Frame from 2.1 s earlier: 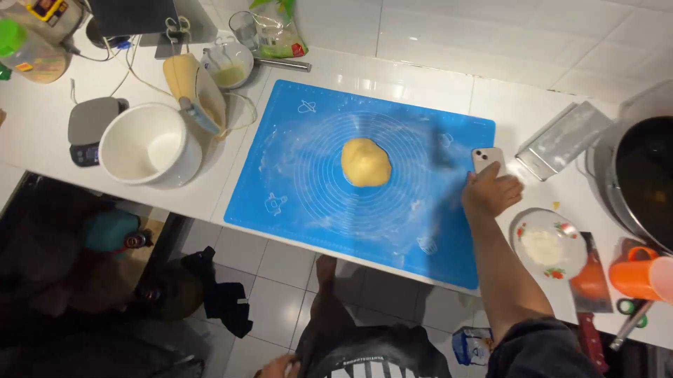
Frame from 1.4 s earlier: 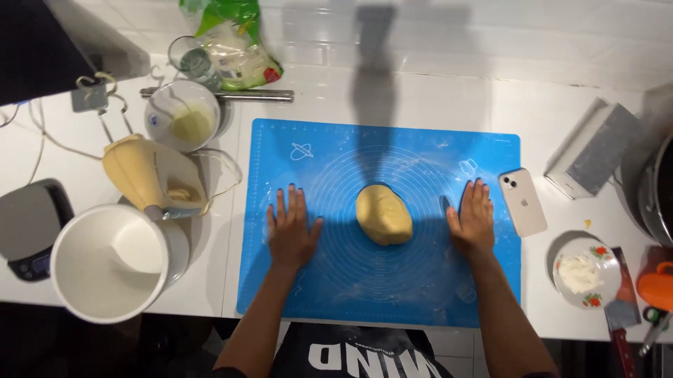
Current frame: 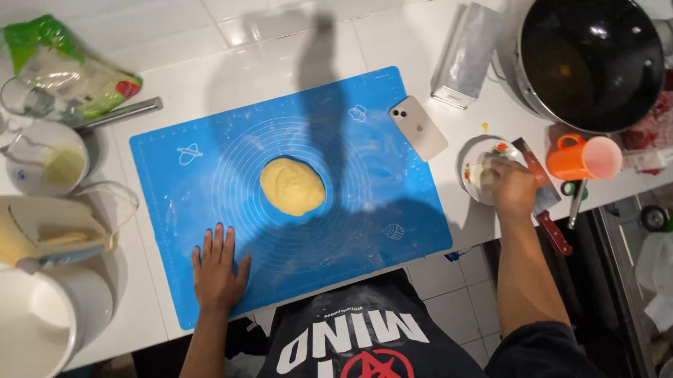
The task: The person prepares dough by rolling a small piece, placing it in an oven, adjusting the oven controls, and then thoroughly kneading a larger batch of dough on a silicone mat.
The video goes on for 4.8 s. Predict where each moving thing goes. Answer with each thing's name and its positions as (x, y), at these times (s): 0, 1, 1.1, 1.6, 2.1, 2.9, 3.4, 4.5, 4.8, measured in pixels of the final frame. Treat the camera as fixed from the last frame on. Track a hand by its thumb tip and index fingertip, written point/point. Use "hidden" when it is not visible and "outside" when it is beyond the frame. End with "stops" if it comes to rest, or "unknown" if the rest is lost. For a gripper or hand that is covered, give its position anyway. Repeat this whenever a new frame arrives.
yellow dough ball: (292, 187) (292, 187) (292, 187) (282, 190) (290, 186) (298, 208) (301, 183) (296, 180) (295, 191)
left hand: (248, 257)/(230, 229) (186, 299)/(183, 282) (175, 308)/(172, 292) (190, 298)/(191, 280) (201, 275)/(204, 260) (274, 209)/(286, 189) (250, 190)/(251, 180) (288, 211)/(288, 196) (264, 188)/(255, 164)
right hand: (497, 171)/(492, 161) (284, 142)/(264, 144) (286, 135)/(275, 141) (248, 231)/(245, 191) (278, 258)/(268, 219) (296, 207)/(289, 188) (325, 171)/(318, 172) (308, 209)/(304, 185) (326, 173)/(325, 143)

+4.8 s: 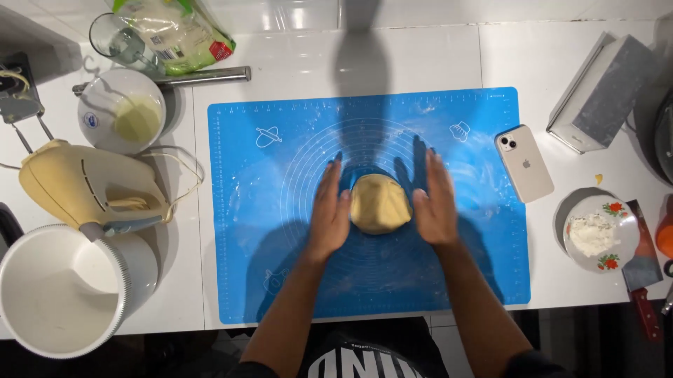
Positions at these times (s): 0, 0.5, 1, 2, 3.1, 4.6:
yellow dough ball: (380, 204) (390, 204) (361, 179) (378, 202) (372, 199) (386, 228)
left hand: (345, 192)/(341, 162) (401, 256)/(404, 229) (361, 170)/(352, 152) (395, 220)/(359, 188) (381, 248)/(344, 209) (344, 241)/(346, 237)
right hand: (417, 191)/(424, 157) (386, 249)/(381, 215) (366, 167)/(365, 148) (406, 205)/(382, 182) (417, 115)/(415, 82) (348, 242)/(374, 236)

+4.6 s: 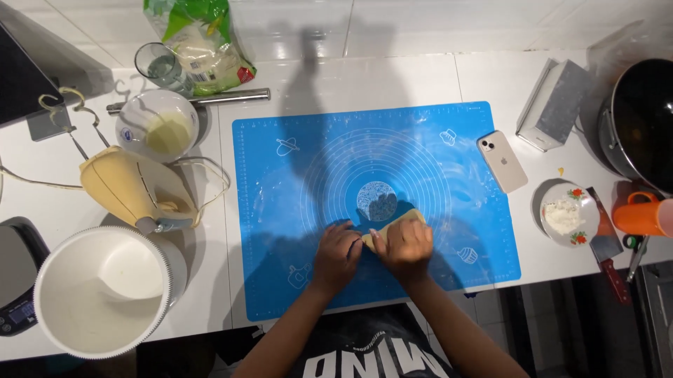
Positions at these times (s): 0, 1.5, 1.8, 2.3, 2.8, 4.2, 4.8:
yellow dough ball: (395, 227) (369, 182) (373, 187) (378, 229) (382, 197) (379, 183) (364, 209)
left hand: (360, 241)/(360, 239) (365, 199)/(353, 177) (367, 214)/(361, 194) (373, 221)/(369, 196) (368, 220)/(355, 198) (363, 180)/(357, 160) (353, 228)/(355, 201)
right hand: (368, 237)/(388, 233) (365, 138)/(382, 116) (369, 154)/(369, 130) (387, 220)/(399, 191) (398, 105)/(396, 93) (415, 161)/(413, 141) (355, 199)/(366, 175)

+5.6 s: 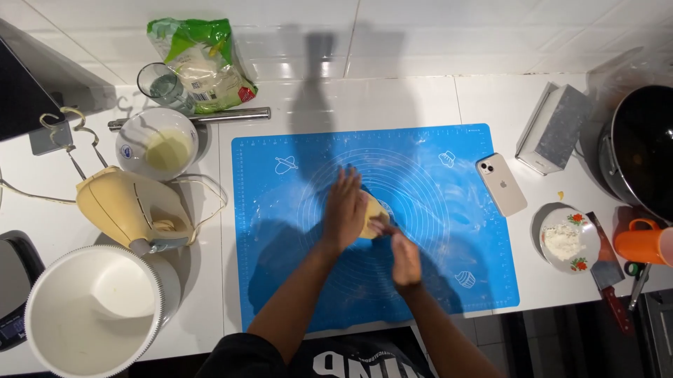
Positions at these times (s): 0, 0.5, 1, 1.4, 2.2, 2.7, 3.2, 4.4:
yellow dough ball: (370, 216) (396, 259) (381, 202) (367, 250) (369, 218) (371, 240) stops
blue silicone baking mat: (372, 224) (372, 224) (372, 224) (372, 224) (372, 224) (365, 219) (376, 238) (377, 227)
left hand: (365, 195)/(360, 179) (398, 264)/(392, 229) (384, 180)/(374, 148) (376, 266)/(362, 219) (368, 263)/(353, 232) (278, 294)/(259, 297) (272, 316)/(254, 312) (245, 155)/(240, 159)
right hand: (400, 234)/(381, 218) (358, 249)/(366, 217) (445, 137)/(444, 123) (366, 260)/(366, 227) (421, 186)/(425, 161) (470, 267)/(480, 276) (508, 299)/(510, 306) (490, 133)/(493, 135)

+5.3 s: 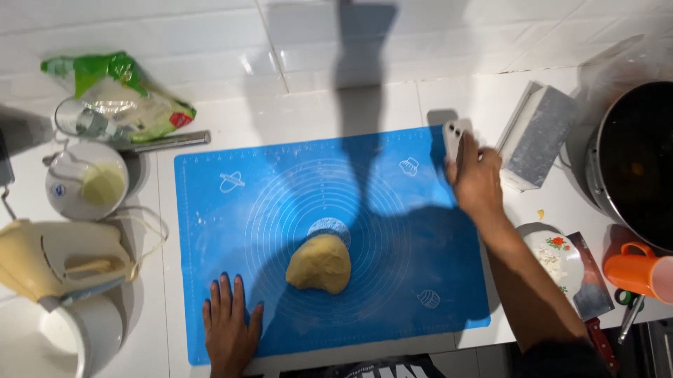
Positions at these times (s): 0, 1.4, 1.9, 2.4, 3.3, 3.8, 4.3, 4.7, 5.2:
yellow dough ball: (320, 264) (359, 217) (346, 213) (323, 254) (323, 254) (323, 254) (323, 254) (316, 259) (309, 265)
white iPhone: (459, 145) (477, 123) stops
left hand: (258, 307)/(234, 280) (321, 315)/(274, 263) (329, 337)/(331, 298) (287, 323)/(269, 296) (202, 352)/(166, 347) (252, 255)/(225, 228) (248, 206)/(233, 180) (336, 273)/(316, 242) (326, 306)/(297, 251)
right hand: (449, 162)/(468, 135) (321, 172)/(343, 141) (322, 231)/(362, 190) (386, 276)/(413, 250) (491, 327)/(502, 330) (397, 243)/(429, 214) (396, 192)/(416, 161) (316, 255)/(312, 221) (296, 249)/(310, 216)

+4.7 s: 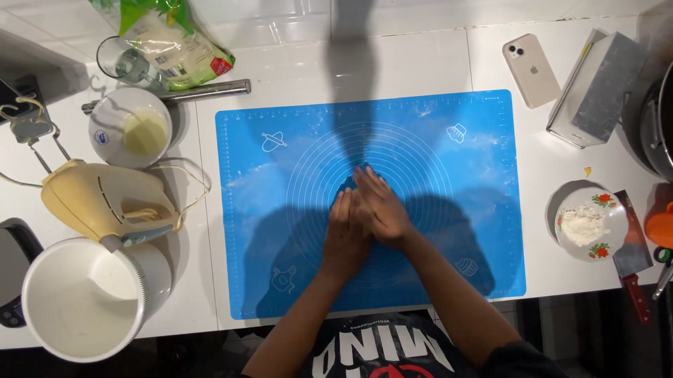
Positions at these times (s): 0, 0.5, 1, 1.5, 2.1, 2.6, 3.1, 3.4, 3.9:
yellow dough ball: (358, 212) (350, 219) (363, 209) (360, 236) (418, 245) (422, 256) (438, 226) (374, 223) (382, 235)
left hand: (378, 226)/(359, 195) (365, 259)/(338, 204) (362, 262)/(342, 215) (355, 280)/(325, 233) (358, 273)/(317, 224) (346, 295)/(332, 256) (282, 306)/(258, 274) (297, 285)/(281, 261) (388, 228)/(384, 186)
right hand: (357, 209)/(354, 174) (338, 202)/(352, 169) (455, 166)/(457, 146) (373, 265)/(378, 248) (419, 260)/(419, 230) (402, 266)/(418, 237) (398, 259)/(429, 253) (404, 265)/(414, 232) (376, 238)/(383, 203)

